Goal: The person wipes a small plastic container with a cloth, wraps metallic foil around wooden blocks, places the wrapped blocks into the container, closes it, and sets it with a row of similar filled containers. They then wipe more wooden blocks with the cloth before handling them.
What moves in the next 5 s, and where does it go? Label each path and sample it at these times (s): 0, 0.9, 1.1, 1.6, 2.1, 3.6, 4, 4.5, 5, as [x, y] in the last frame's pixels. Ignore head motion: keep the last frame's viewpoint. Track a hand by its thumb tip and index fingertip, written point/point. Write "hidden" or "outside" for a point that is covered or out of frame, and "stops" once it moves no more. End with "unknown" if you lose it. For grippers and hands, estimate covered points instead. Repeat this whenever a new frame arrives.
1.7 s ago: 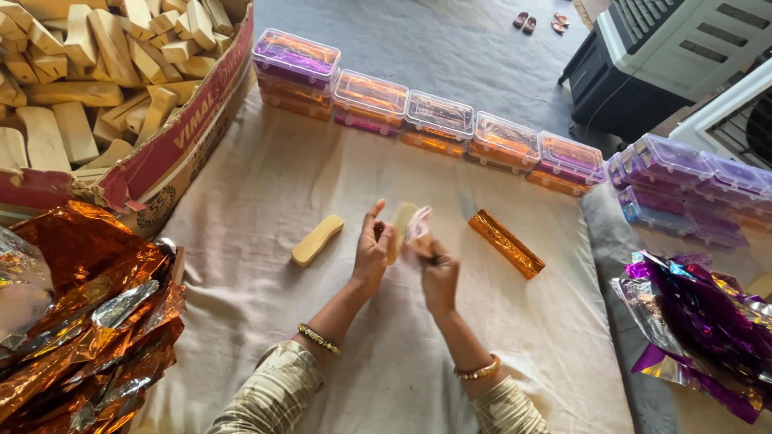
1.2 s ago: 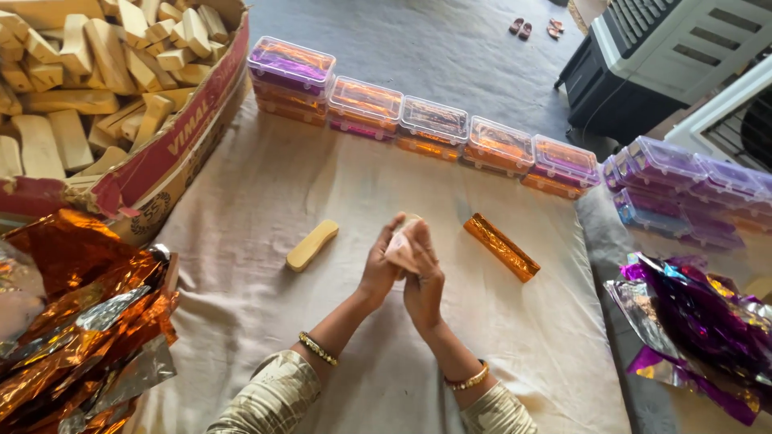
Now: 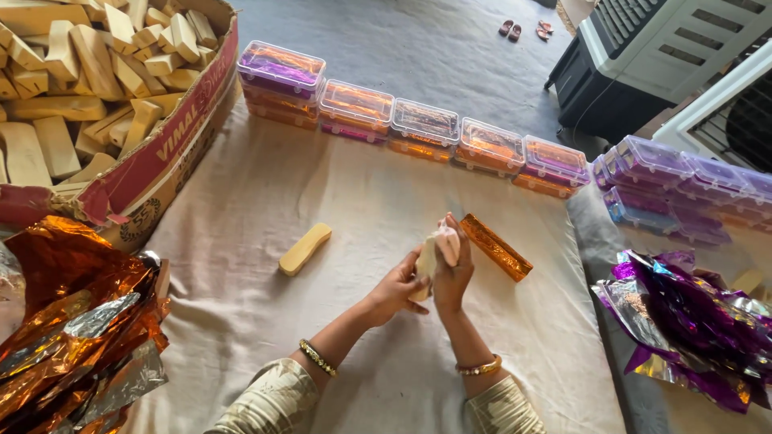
curved wooden block: [425, 268] [424, 269] [394, 251] [418, 277] [412, 252] [381, 238] [417, 280] [399, 247] [369, 235]
pale pink cloth: [448, 245] [447, 244] [423, 252] [435, 249] [451, 245] [374, 275] [438, 242] [404, 256] [388, 267]
left hand: [425, 269]/[428, 243] [424, 273]/[425, 243] [392, 241]/[381, 219] [417, 261]/[426, 243] [399, 246]/[390, 228] [372, 232]/[382, 213] [418, 258]/[428, 249] [388, 235]/[395, 219] [372, 229]/[371, 215]
right hand: [437, 246]/[448, 220] [442, 244]/[451, 224] [413, 251]/[416, 234] [428, 257]/[428, 229] [434, 241]/[438, 230] [375, 289]/[378, 279] [439, 252]/[442, 242] [398, 270]/[404, 256] [387, 274]/[392, 256]

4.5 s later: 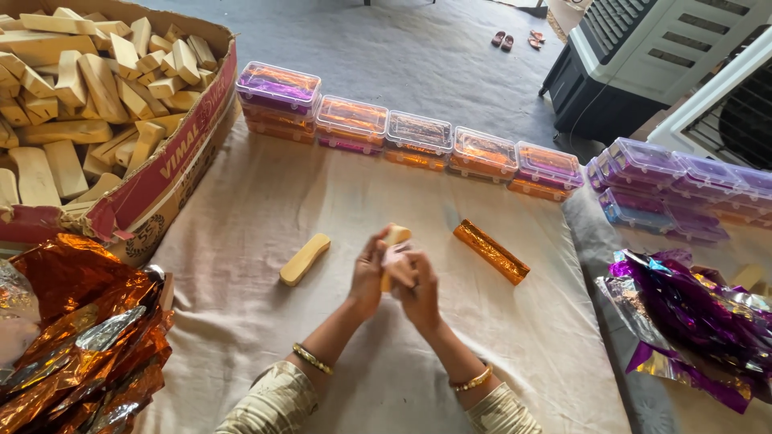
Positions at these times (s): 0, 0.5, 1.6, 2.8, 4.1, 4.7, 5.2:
curved wooden block: [393, 253] [363, 243] [367, 260] [404, 282] [374, 253] [355, 246] [397, 252]
pale pink cloth: [398, 262] [383, 274] [386, 273] [428, 251] [386, 277] [380, 275] [436, 248]
left hand: [382, 242]/[387, 226] [366, 237]/[365, 223] [379, 243]/[363, 228] [403, 254]/[421, 259] [366, 236]/[375, 228] [350, 229]/[356, 221] [381, 243]/[373, 237]
right hand: [393, 276]/[398, 262] [382, 280]/[386, 262] [387, 278]/[390, 264] [422, 255]/[429, 249] [380, 288]/[385, 273] [376, 285]/[381, 269] [417, 258]/[434, 247]

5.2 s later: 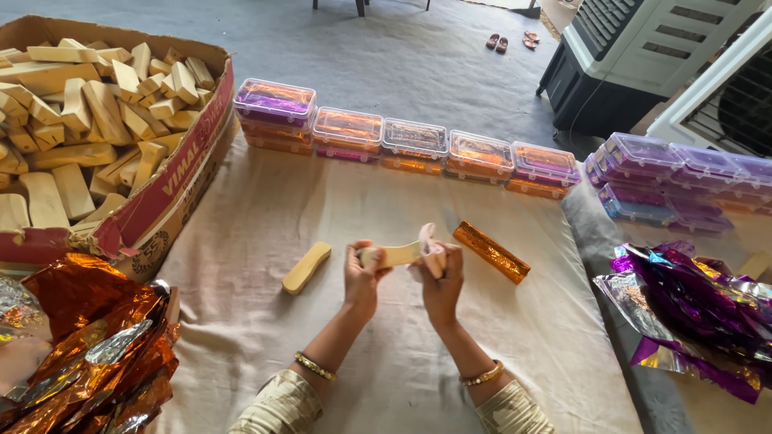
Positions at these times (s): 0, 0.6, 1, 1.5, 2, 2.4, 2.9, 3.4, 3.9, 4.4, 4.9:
curved wooden block: [393, 256] [372, 240] [376, 241] [411, 267] [393, 250] [406, 274] [393, 246] [370, 253] [399, 266] [382, 256] [387, 250]
pale pink cloth: [431, 250] [387, 263] [400, 252] [426, 242] [390, 269] [427, 252] [385, 275] [386, 274] [421, 250] [418, 260] [396, 279]
left hand: [377, 248]/[369, 242] [375, 252]/[377, 234] [379, 246]/[361, 228] [406, 260]/[398, 248] [380, 245]/[384, 225] [405, 256]/[418, 255] [377, 245]/[384, 228] [363, 241]/[370, 234] [384, 252]/[374, 247] [370, 249]/[357, 247] [383, 251]/[368, 245]
right hand: [412, 260]/[428, 249] [382, 282]/[388, 255] [395, 270]/[407, 246] [425, 257]/[430, 248] [391, 286]/[394, 268] [430, 263]/[431, 246] [394, 291]/[386, 273] [391, 282]/[395, 268] [419, 265]/[424, 251] [413, 260]/[418, 255] [390, 283]/[396, 268]

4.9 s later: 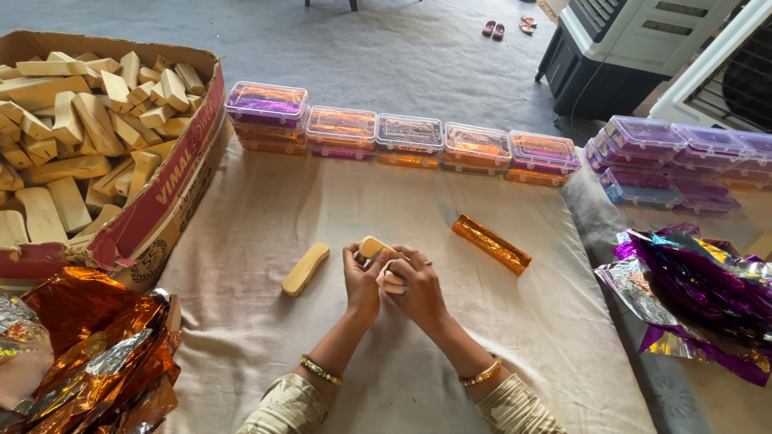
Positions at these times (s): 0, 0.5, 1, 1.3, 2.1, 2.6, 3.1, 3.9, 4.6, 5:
curved wooden block: [378, 250] [419, 241] [429, 250] stops
curved wooden block: [305, 268] [315, 255] [379, 265] [364, 250] [372, 246] [359, 252] [382, 252] [346, 252] [401, 267] [375, 244]
pale pink cloth: [391, 277] [426, 259] [387, 261] [370, 285] [380, 275] [391, 266] [420, 245] [373, 276] [419, 247] [379, 277]
left hand: [378, 249]/[363, 243] [332, 262]/[315, 239] [370, 250]/[380, 243] [349, 244]/[353, 230] [368, 244]/[371, 230] [349, 238]/[356, 233] [373, 245]/[363, 239] [343, 238]/[334, 225] [406, 267]/[400, 248] [366, 243]/[374, 233]
right hand: [385, 282]/[390, 266] [422, 254]/[436, 248] [394, 274]/[395, 258] [378, 302]/[369, 285] [387, 290]/[380, 273] [385, 276]/[390, 268] [404, 260]/[414, 247] [372, 291]/[374, 270] [419, 257]/[423, 247] [386, 289]/[379, 271]

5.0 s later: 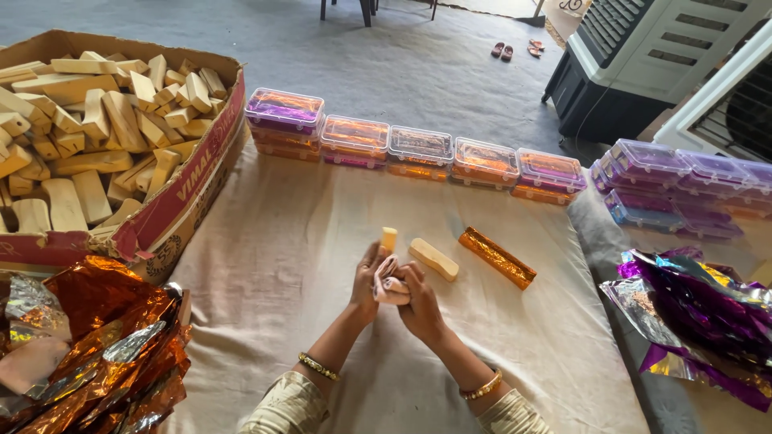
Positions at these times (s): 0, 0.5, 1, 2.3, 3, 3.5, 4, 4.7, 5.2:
curved wooden block: [387, 248] [390, 250] [410, 282] [374, 249] [374, 248] [399, 268] [377, 258] [410, 270] [347, 226]
pale pink cloth: [390, 282] [396, 274] [437, 253] [382, 288] [389, 283] [422, 259] [418, 262] [436, 252] [368, 301]
left hand: [378, 248]/[385, 238] [384, 251]/[396, 243] [414, 264]/[420, 250] [369, 243]/[373, 233] [370, 242]/[381, 240] [404, 257]/[410, 247] [381, 252]/[359, 244] [410, 267]/[403, 260] [348, 233]/[341, 224]
right hand: [396, 294]/[391, 276] [400, 281]/[406, 265] [429, 265]/[434, 255] [389, 304]/[376, 278] [389, 298]/[389, 271] [417, 268]/[420, 250] [408, 276]/[413, 257] [424, 262]/[432, 245] [373, 327]/[362, 293]

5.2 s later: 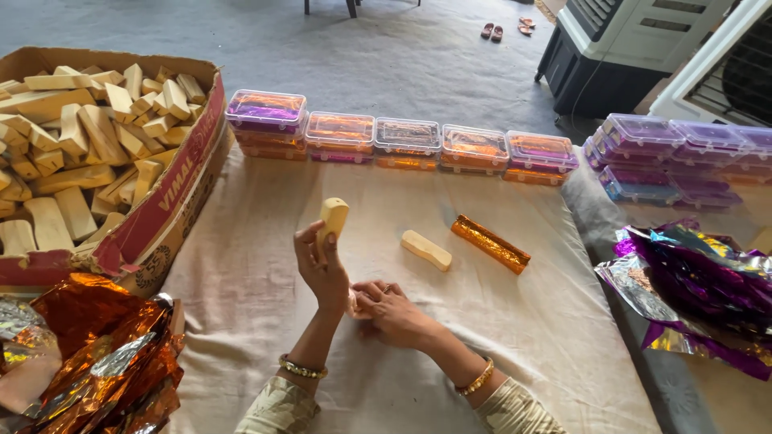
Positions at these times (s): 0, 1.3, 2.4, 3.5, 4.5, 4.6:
curved wooden block: [426, 250] [426, 250] [409, 268] [410, 268] [403, 269] [403, 268]
curved wooden block: [330, 228] [424, 241] [410, 257] stops
left hand: [331, 234]/[324, 226] [399, 262]/[398, 249] [385, 268]/[392, 250] [385, 266]/[387, 252] [364, 263]/[370, 239] [364, 263]/[368, 238]
right hand: [366, 327]/[352, 293] [437, 258]/[425, 229] [426, 273]/[416, 247] stops

